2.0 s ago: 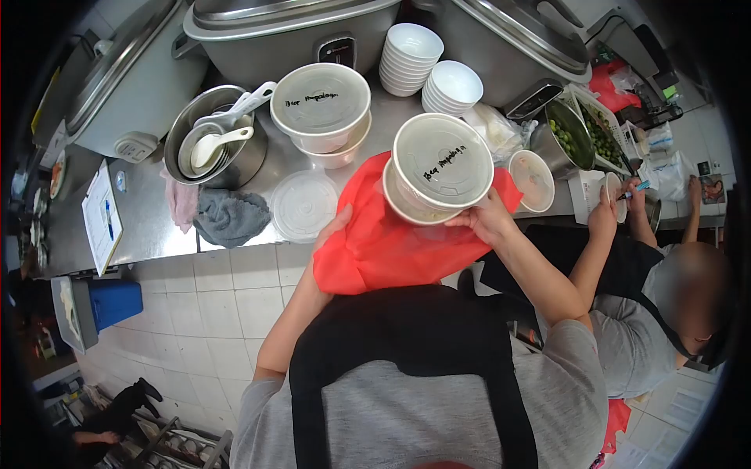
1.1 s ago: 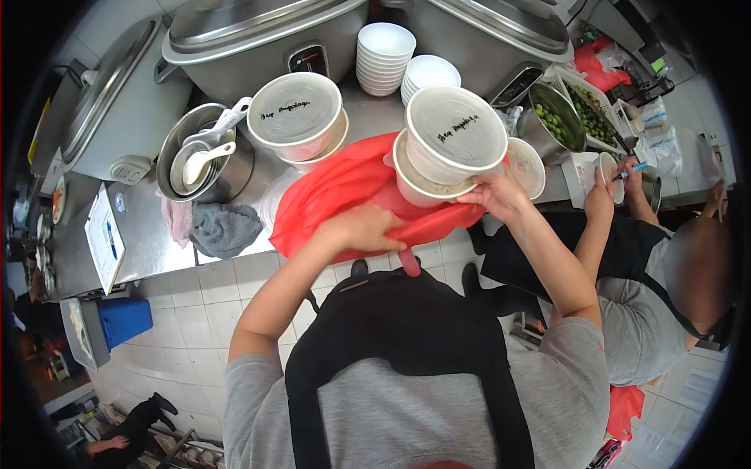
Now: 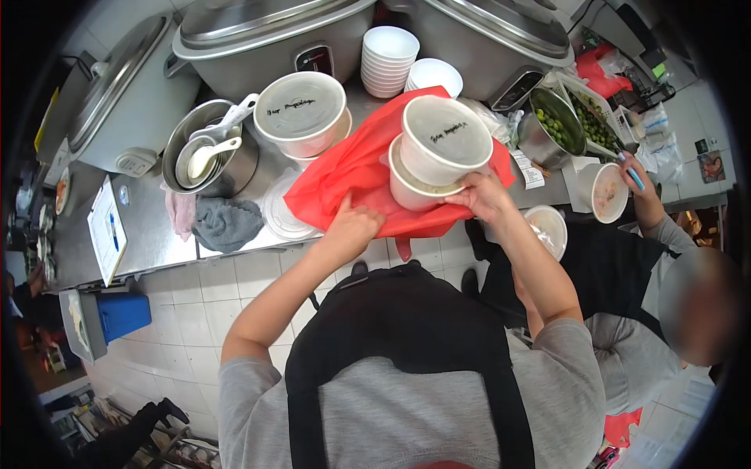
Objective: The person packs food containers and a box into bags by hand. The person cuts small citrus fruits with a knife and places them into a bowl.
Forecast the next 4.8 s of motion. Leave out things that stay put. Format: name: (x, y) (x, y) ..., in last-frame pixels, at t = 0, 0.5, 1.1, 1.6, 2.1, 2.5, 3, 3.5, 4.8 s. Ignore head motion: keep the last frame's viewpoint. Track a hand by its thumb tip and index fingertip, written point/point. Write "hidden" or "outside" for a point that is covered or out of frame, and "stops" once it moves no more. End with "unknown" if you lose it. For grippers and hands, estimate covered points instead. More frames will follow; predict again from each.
red tote bag: (358, 176) (379, 211) (386, 200) (387, 194) (383, 190) (384, 199) (394, 197) (389, 203) (402, 214)
paper tub with handwritten lid: (446, 136) (457, 124) (452, 110) (461, 113) (467, 117) (452, 140) (458, 139) (456, 144) (381, 190)
paper tub of fried rice: (419, 185) (430, 165) (433, 153) (442, 152) (434, 158) (429, 176) (447, 178) stops
left hand: (365, 226)/(378, 212) (391, 203)/(405, 181) (421, 257)/(440, 226) (391, 210)/(395, 174) (411, 214)/(418, 181) (384, 215)/(382, 195) (338, 214)/(341, 196) (338, 187)/(319, 160) (299, 202)/(297, 183)
right hand: (461, 175)/(451, 164) (465, 164)/(465, 149) (463, 150)/(461, 134) (470, 151)/(475, 138) (480, 158)/(477, 146) (470, 164)/(467, 152) (534, 162)/(524, 153) (494, 138)/(480, 125) (380, 220)/(372, 231)

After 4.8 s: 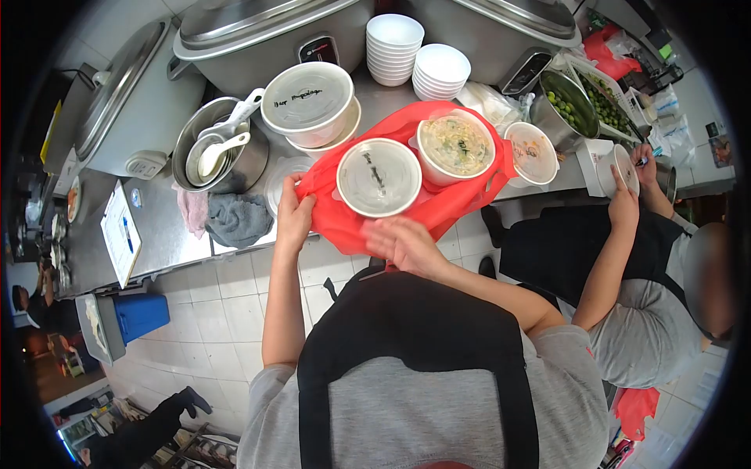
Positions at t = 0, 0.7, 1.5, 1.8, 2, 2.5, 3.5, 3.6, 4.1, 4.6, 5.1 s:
red tote bag: (417, 202) (423, 197) (427, 197) (427, 204) (419, 207) (434, 200) (479, 157) (479, 152) (472, 148) stops
paper tub with clear lid and orange-flecked food: (530, 155) (530, 155) (566, 141) (432, 143) (393, 149) (449, 121) stops
white printed takeout box: hidden hidden hidden hidden hidden hidden hidden hidden (675, 233) (675, 233) (618, 238)
left hand: (311, 194)/(308, 174) (322, 187)/(318, 167) (344, 177)/(343, 155) (337, 172)/(337, 150) (336, 173)/(327, 147) (379, 167)/(356, 146) (400, 117)/(375, 94) (405, 106)/(381, 88) (386, 191)/(370, 165) (492, 234)/(493, 218) (567, 216)/(578, 173)
right hand: (394, 208)/(387, 220) (386, 194)/(374, 197) (587, 166)/(586, 149) (442, 93)/(411, 87) (376, 113)/(355, 111) (501, 131)/(498, 130) (575, 99)/(568, 103) (578, 104)/(573, 104) (629, 187)/(635, 186) (632, 207)/(632, 208) (610, 247)/(608, 225)

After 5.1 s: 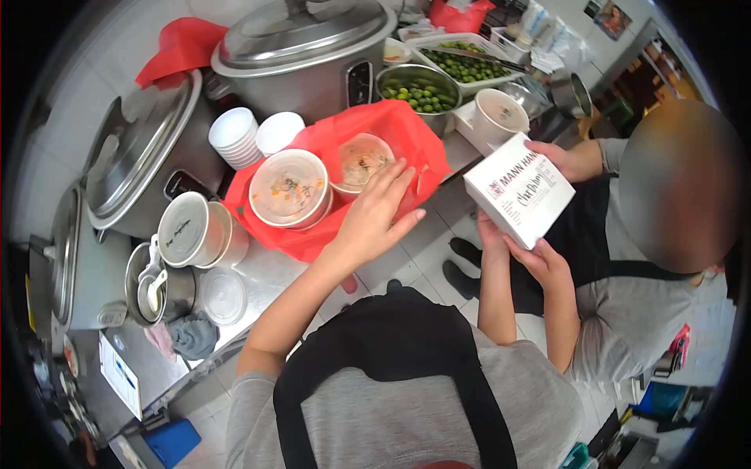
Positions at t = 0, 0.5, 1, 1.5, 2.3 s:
white printed takeout box: (520, 190) (500, 196) (354, 216) (346, 154) (355, 148)
left hand: (423, 215)/(414, 166) (468, 187)/(461, 173) (336, 125)/(337, 124) (332, 128)/(339, 113) (326, 105)/(364, 100)
right hand: (523, 200)/(509, 182) (535, 212)/(509, 183) (427, 223)/(406, 199) (396, 163)/(370, 147) (392, 155)/(399, 150)

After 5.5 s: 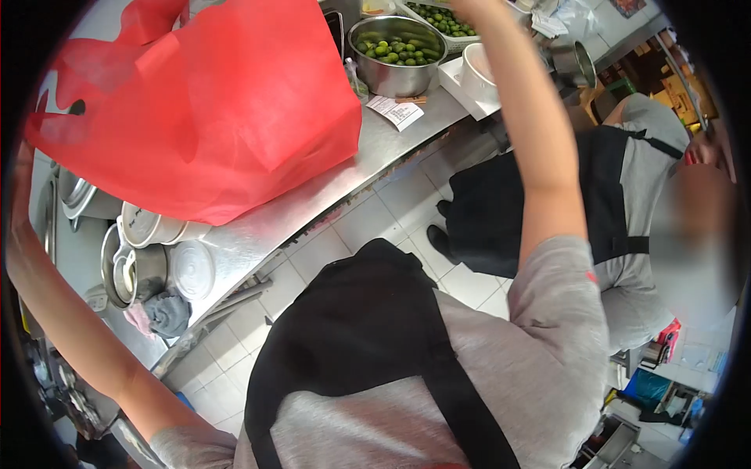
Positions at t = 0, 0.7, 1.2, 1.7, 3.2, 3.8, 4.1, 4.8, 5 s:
red tote bag: (211, 111) (219, 120) (219, 120) (219, 120) (219, 120) (228, 103) (261, 92) stops
paper order slip with clothespin: (395, 111) (395, 111) (395, 111) (395, 114) (428, 108) stops
right hand: (386, 13)/(387, 17) (419, 139)/(405, 129) (416, 140)/(403, 130) (415, 141)/(400, 128) (446, 135)/(436, 111) (149, 173)/(116, 132) (258, 13)/outside (137, 47)/(142, 40) (118, 50)/(124, 42)

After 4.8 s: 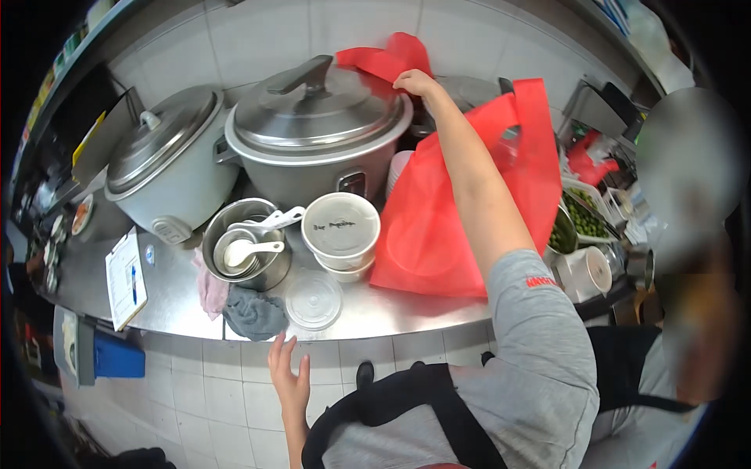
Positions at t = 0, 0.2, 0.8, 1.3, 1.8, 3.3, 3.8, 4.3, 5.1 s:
red tote bag: (452, 211) (452, 211) (452, 211) (470, 222) (494, 233) (478, 289) stops
red tote bag: (387, 59) (397, 62) (276, 206) (237, 300) (252, 335) (437, 422) (412, 446) (364, 434) (341, 415)
left hand: (307, 354)/(296, 336) (299, 360)/(289, 342) (266, 282)/(265, 257) (211, 331)/(200, 308) (214, 371)/(195, 346) (367, 434)/(396, 412) (401, 375)/(402, 375) (369, 385)/(373, 381) (333, 366)/(339, 359)
right hand: (393, 83)/(396, 80) (384, 69)/(386, 65) (443, 304)/(442, 289) (553, 216)/(554, 208) (577, 231)/(577, 228) (498, 404)/(491, 392) (505, 457)/(504, 439) (494, 431)/(504, 421) (371, 409)/(378, 405)

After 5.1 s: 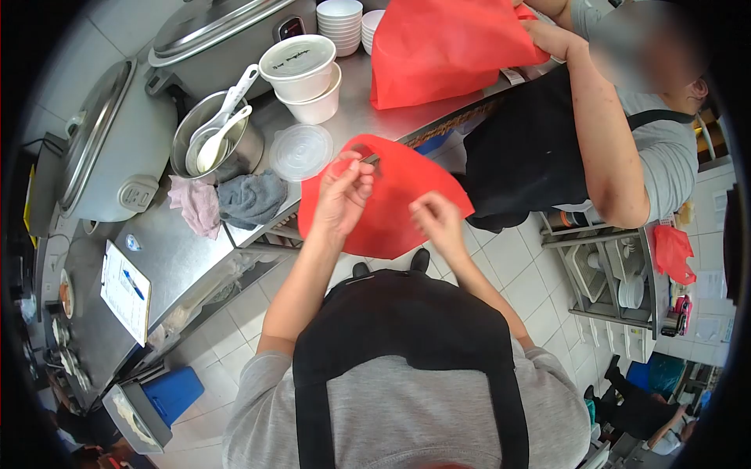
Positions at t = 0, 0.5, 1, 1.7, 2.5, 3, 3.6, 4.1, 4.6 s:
red tote bag: (387, 199) (360, 192) (423, 197) (364, 234) (406, 253) (444, 320) (442, 386) (388, 299) (411, 104)
left hand: (351, 158)/(353, 151) (405, 196)/(408, 193) (292, 226)/(294, 221) (348, 200)/(355, 170) (341, 304)/(348, 280) (387, 326)/(394, 306) (345, 375)/(387, 359) (290, 291)/(338, 274) (408, 76)/(420, 73)
right hand: (412, 204)/(416, 200) (402, 195)/(402, 192) (511, 177)/(499, 160) (358, 228)/(367, 176) (485, 241)/(492, 223) (510, 332)/(524, 318) (527, 360)/(514, 350) (440, 282)/(438, 269) (467, 100)/(456, 94)

